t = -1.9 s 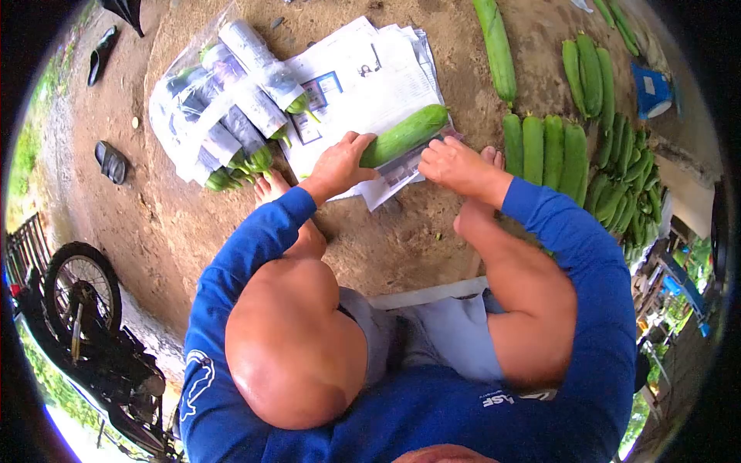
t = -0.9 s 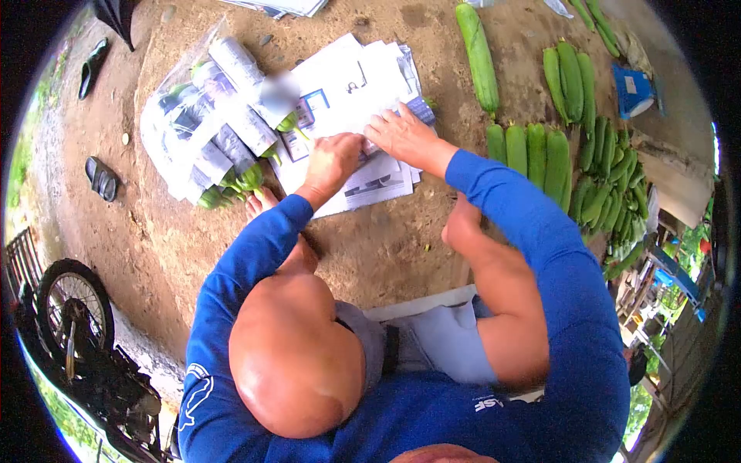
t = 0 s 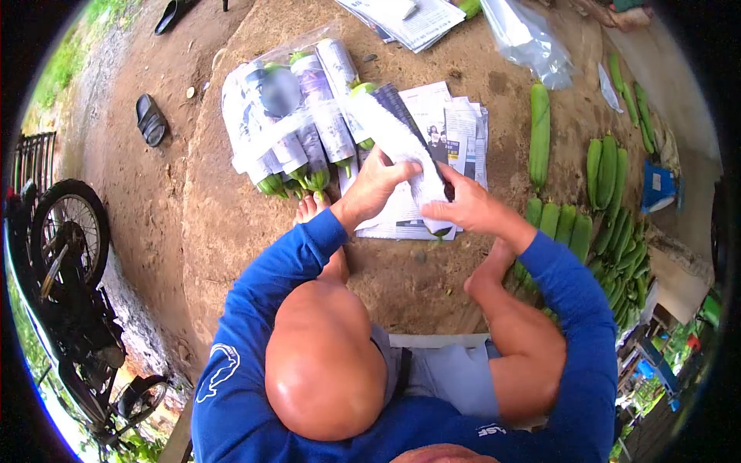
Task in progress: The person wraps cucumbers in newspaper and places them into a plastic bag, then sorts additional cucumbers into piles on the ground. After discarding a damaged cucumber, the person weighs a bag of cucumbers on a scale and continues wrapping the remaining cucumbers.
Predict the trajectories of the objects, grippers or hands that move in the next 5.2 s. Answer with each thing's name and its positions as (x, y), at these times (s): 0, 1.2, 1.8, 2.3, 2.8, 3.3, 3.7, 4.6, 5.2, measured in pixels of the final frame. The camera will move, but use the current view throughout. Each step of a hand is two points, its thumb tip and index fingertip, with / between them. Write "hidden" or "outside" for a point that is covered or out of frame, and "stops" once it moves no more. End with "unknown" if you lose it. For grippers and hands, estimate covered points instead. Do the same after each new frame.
green cucumber: (402, 156) (319, 102) hidden hidden hidden hidden hidden hidden hidden
newspaper sheet with dark photo: (402, 156) (319, 102) hidden hidden hidden hidden hidden hidden hidden
long green cucumber: (540, 134) (540, 134) (540, 134) (535, 145) (410, 170) (409, 178) (405, 176) (441, 186) (438, 186)
newspaper sheet with blue panel: (423, 122) (423, 122) (423, 122) (423, 122) (423, 122) (492, 174) (505, 193) (541, 223) (486, 191)
clear plastic bag of wrapped cucumbers: (287, 116) (291, 102) (296, 104) stops
left hand: (417, 167)/(422, 150) (311, 120)/(316, 104) (325, 120)/(331, 91) (400, 155)/(401, 115) (426, 196)/(415, 179) (417, 200)/(404, 182) (412, 201)/(403, 184) (435, 214)/(429, 181) (436, 198)/(428, 186)
right hand: (424, 211)/(427, 166) (312, 136)/(319, 122) (543, 141)/(556, 137) (536, 158)/(539, 156) (451, 235)/(452, 223) (431, 219)/(434, 218) (433, 224)/(438, 223) (481, 236)/(482, 237) (471, 174)/(470, 173)

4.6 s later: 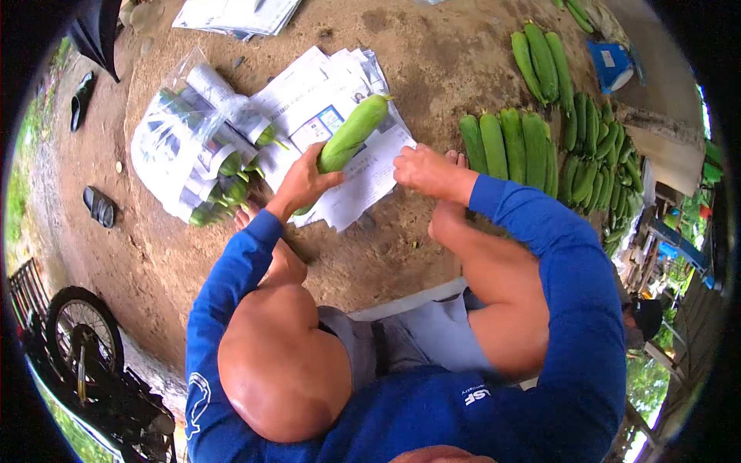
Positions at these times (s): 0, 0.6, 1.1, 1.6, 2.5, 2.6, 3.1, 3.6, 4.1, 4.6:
long green cucumber: (342, 147) (344, 148) (354, 138) (369, 180) (319, 143) (303, 153) (225, 129) hidden hidden hidden
newspaper sheet with blue panel: (342, 150) (335, 139) (346, 133) (393, 180) (341, 139) (323, 150) (247, 125) hidden hidden hidden
left hand: (343, 177)/(329, 148) (342, 160)/(335, 152) (335, 159)/(332, 147) (357, 194)/(356, 158) (210, 123)/(199, 113) (211, 116)/(204, 116) (221, 109)/(220, 105) (219, 123)/(207, 104) (223, 122)/(215, 103) (221, 121)/(216, 101)
right hand: (408, 179)/(410, 179) (372, 121)/(372, 120) (362, 151)/(348, 135) (368, 169)/(360, 177) (347, 162)/(350, 145) (334, 168)/(336, 151) (230, 137)/(238, 122) (315, 175)/(320, 155) (478, 228)/(477, 216) (438, 181)/(447, 168)

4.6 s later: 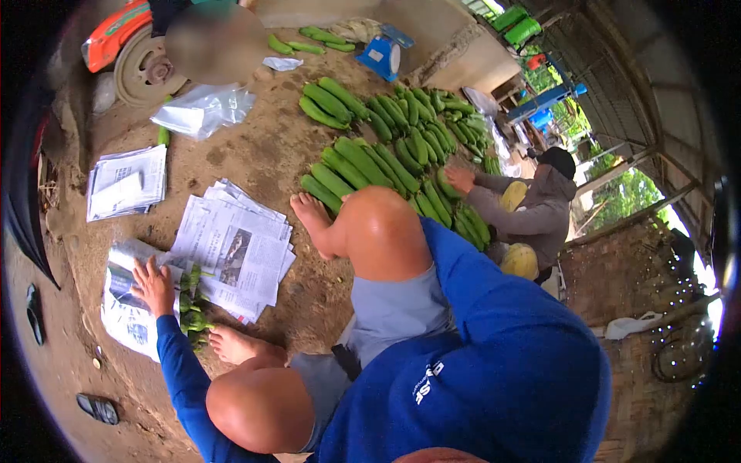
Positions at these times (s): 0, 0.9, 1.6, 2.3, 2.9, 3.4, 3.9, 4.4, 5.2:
green cucumber: (344, 97) (344, 97) (344, 97) (344, 97) (344, 97) (344, 97) (344, 97) (343, 94) (372, 158)
left hand: (161, 270)/(150, 258) (165, 335)/(154, 318) (215, 243)/(198, 224) (297, 296)/(277, 265) (299, 290)/(278, 261) (351, 234)/(341, 198) (427, 179)/(427, 164) (431, 170)/(428, 167) (435, 170)/(433, 164)
right hand: (311, 222)/(312, 212) (299, 205)/(298, 196) (392, 211)/(389, 186) (361, 216)/(361, 207) (351, 214)/(354, 209) (346, 202)/(345, 197) (343, 118)/(350, 113) (340, 111)/(348, 110) (394, 168)/(398, 166)

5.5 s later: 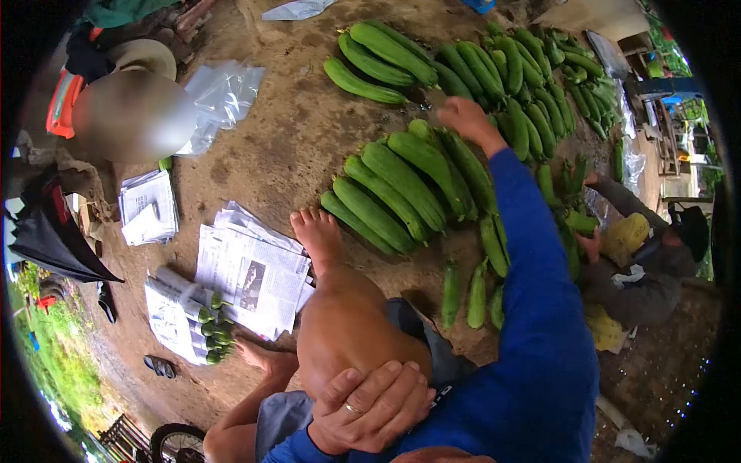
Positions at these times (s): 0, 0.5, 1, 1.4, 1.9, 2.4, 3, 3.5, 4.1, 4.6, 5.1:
green cucumber: (394, 53) (387, 47) (448, 121) (454, 149) (449, 151) stops
left hand: (416, 398)/(418, 389) (403, 406)/(413, 381) (404, 410)/(413, 389) (405, 400)/(408, 394) (408, 396)/(408, 392) (422, 394)/(419, 387) (404, 398)/(400, 374) (279, 451)/(258, 449) (323, 441)/(323, 440) (411, 413)/(415, 411) (285, 454)/(282, 451)
right hand: (437, 116)/(447, 107) (414, 79)/(430, 66) (476, 158)/(488, 144) (479, 191)/(489, 175) (480, 197)/(489, 177) (398, 295)/(396, 282) (328, 247)/(310, 244) (302, 362)/(294, 333) (251, 374)/(252, 356) (245, 350)/(250, 326) (208, 332)/(220, 314)

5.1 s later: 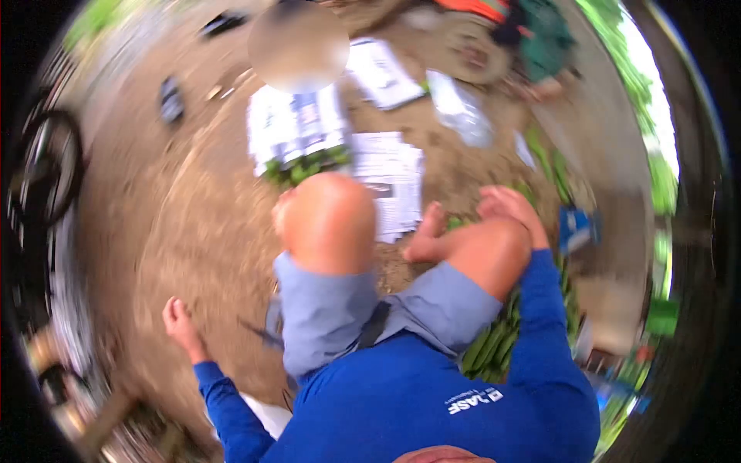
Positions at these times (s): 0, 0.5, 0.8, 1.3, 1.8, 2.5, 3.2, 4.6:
left hand: (178, 303)/(176, 297) (435, 202)/(446, 181) (501, 224)/(509, 212) (470, 191)/(471, 175) (430, 170)/(429, 155) (401, 79)/(389, 58) (323, 177)/(318, 163) (337, 184)/(328, 164)
right hand: (494, 190)/(484, 192) (525, 253)/(517, 236) (520, 267)/(528, 244) (476, 241)/(475, 226) (438, 219)/(442, 219) (432, 235)/(433, 237) (423, 282)/(424, 284) (431, 98)/(428, 101)

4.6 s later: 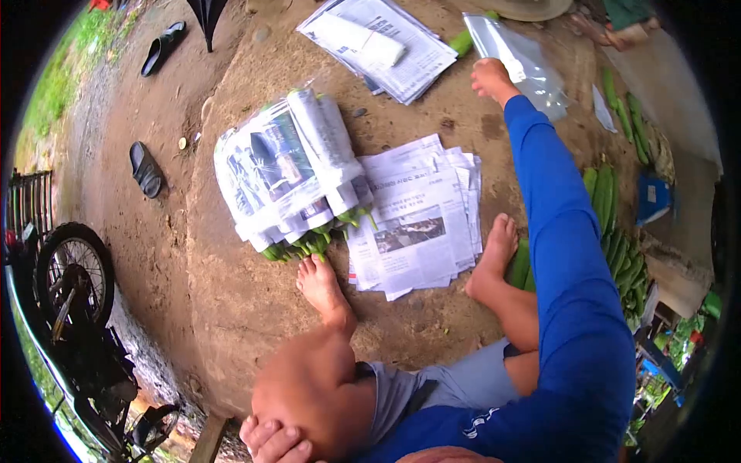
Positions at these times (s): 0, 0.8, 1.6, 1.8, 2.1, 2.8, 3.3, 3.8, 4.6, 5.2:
light green cucumber: (463, 42) (479, 42) (608, 285) (585, 304) (575, 301) hidden hidden hidden hidden hidden
white plastic bag: hidden hidden hidden hidden hidden hidden outside outside (324, 451) (223, 456)
left hand: outside/(303, 443) (299, 446)/(279, 424) (379, 460)/(354, 440) (377, 453)/(352, 435) (369, 444)/(347, 427) outside/(374, 461) outside outside (333, 437)/(326, 456) (215, 460)/(217, 454)
right hand: (475, 65)/(472, 68) (474, 42)/(473, 51) (595, 325)/(600, 308) (572, 336)/(580, 322) (562, 332)/(569, 319) (572, 318)/(578, 302) (552, 381)/(556, 348) (530, 368)/(536, 333) (543, 335)/(556, 342) (460, 396)/(451, 367)

